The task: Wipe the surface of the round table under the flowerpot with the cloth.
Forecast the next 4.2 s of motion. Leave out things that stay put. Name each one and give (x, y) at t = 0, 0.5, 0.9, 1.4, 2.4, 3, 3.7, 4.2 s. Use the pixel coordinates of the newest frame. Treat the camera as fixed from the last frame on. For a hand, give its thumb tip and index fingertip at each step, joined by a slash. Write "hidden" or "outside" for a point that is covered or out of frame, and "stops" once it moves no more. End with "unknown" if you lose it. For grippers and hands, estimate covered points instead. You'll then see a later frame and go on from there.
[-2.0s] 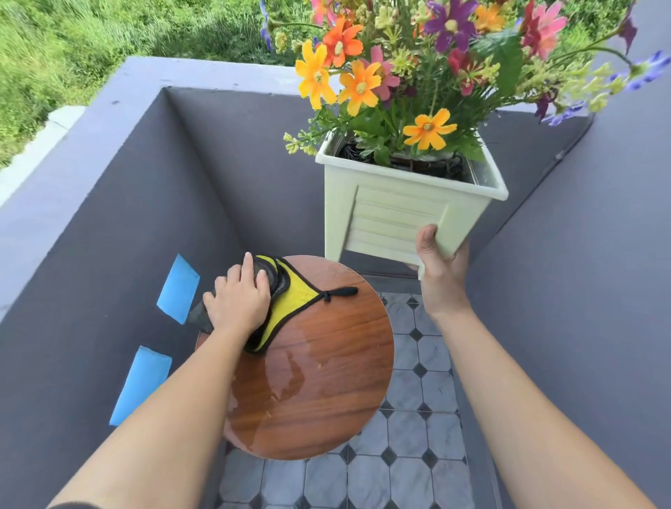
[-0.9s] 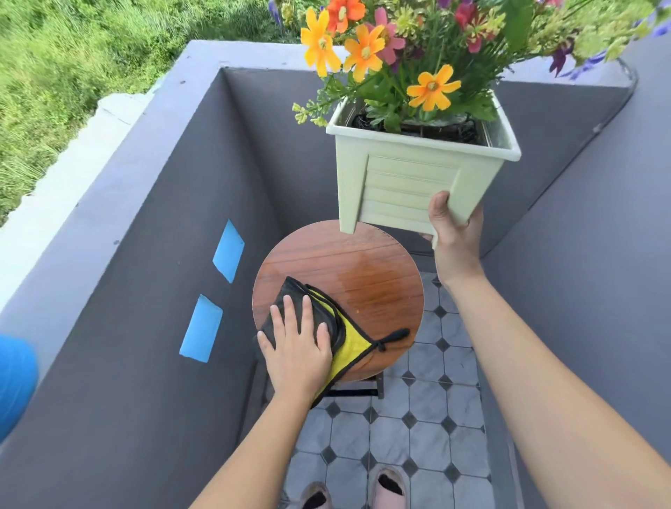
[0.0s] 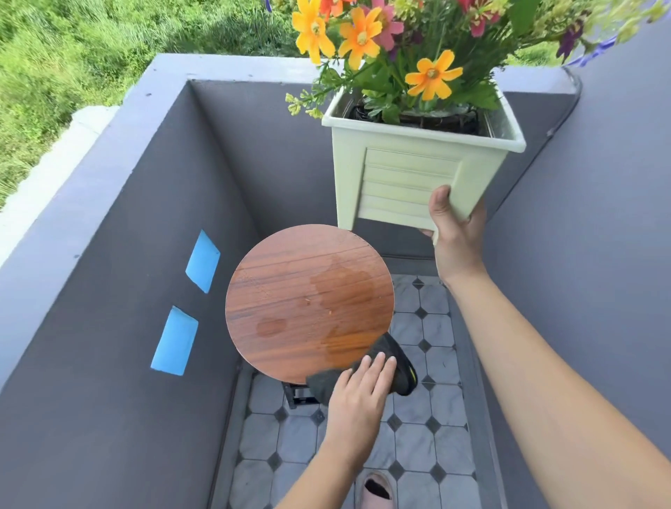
white square flowerpot with colorful flowers: (419, 132) (446, 126) (446, 124) (444, 123) (361, 128) (379, 124) (408, 109) (419, 130)
black and yellow cloth: (375, 370) (355, 339) (367, 325) (381, 267) (269, 294) (320, 350) (287, 362) (276, 240)
left hand: (373, 400)/(393, 367) (352, 308)/(335, 291) (377, 364)/(370, 338) (390, 275)/(390, 254) (272, 308)/(264, 289) (297, 371)/(318, 334) (256, 379)/(278, 336) (284, 240)/(282, 220)
right hand: (440, 183)/(440, 173) (463, 177)/(465, 162) (461, 174)/(460, 165) (456, 167)/(458, 160) (374, 171)/(384, 162) (398, 168)/(404, 157) (425, 153)/(430, 142) (432, 171)/(432, 178)

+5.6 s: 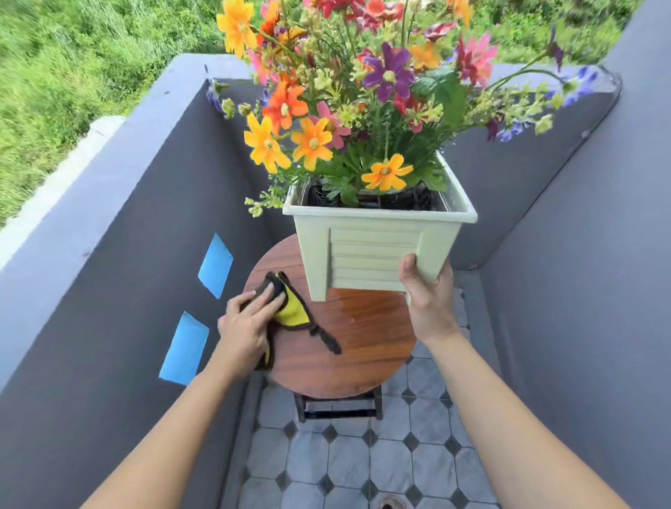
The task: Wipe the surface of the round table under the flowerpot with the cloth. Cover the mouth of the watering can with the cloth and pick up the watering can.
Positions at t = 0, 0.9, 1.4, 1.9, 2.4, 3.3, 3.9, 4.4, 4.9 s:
white square flowerpot with colorful flowers: (380, 199) (304, 258) (317, 335) (331, 328) (306, 318) stops
black and yellow cloth: (279, 310) (253, 342) (253, 348) (253, 349) (173, 411) outside hidden hidden hidden
left hand: (255, 316)/(280, 290) (265, 302)/(259, 307) (262, 310)/(265, 310) (256, 305)/(261, 317) (177, 365)/(174, 374) outside unknown
right hand: (392, 258)/(398, 244) (362, 298)/(368, 287) (365, 327)/(379, 322) (368, 333)/(392, 312) (233, 429)/(222, 429) outside unknown

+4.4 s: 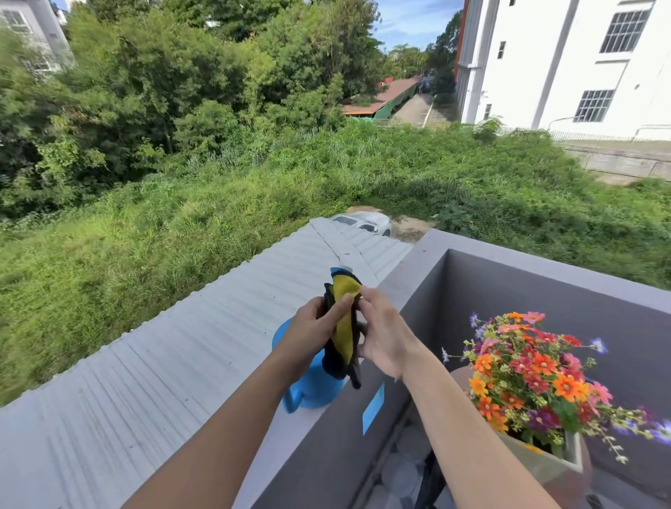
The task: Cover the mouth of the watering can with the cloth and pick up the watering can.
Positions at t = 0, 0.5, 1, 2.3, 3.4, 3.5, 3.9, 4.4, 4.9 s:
black and yellow cloth: (342, 325) (329, 326) (324, 304) (311, 326) (332, 314) (340, 314) (493, 359) outside outside
blue plastic watering can: (312, 378) (312, 378) (312, 378) (312, 378) (327, 366) (331, 364) (429, 388) outside outside
left hand: (349, 296)/(348, 313) (302, 288)/(337, 299) (313, 269)/(323, 278) (292, 314)/(296, 310) (327, 306)/(310, 304) (338, 304)/(321, 304) (494, 344)/(468, 342) outside outside
right hand: (356, 291)/(328, 297) (341, 344)/(343, 316) (356, 280)/(350, 276) (323, 330)/(329, 305) (340, 328)/(363, 297) (352, 326)/(376, 292) (511, 377)/(548, 321) outside outside

